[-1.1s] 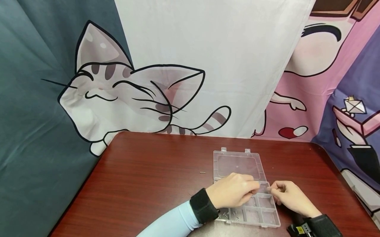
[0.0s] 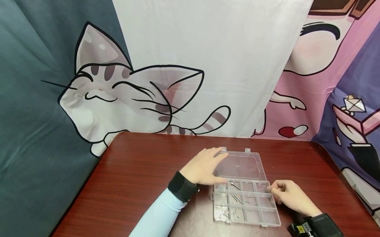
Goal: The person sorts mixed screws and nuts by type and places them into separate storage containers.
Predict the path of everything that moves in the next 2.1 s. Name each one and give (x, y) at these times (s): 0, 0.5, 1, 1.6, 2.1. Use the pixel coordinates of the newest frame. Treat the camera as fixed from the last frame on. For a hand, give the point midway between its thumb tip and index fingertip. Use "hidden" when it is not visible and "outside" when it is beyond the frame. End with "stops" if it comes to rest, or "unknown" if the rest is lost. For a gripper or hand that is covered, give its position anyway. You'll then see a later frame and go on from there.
left hand: (223, 168) (203, 169) (202, 167) (212, 168) (240, 185)

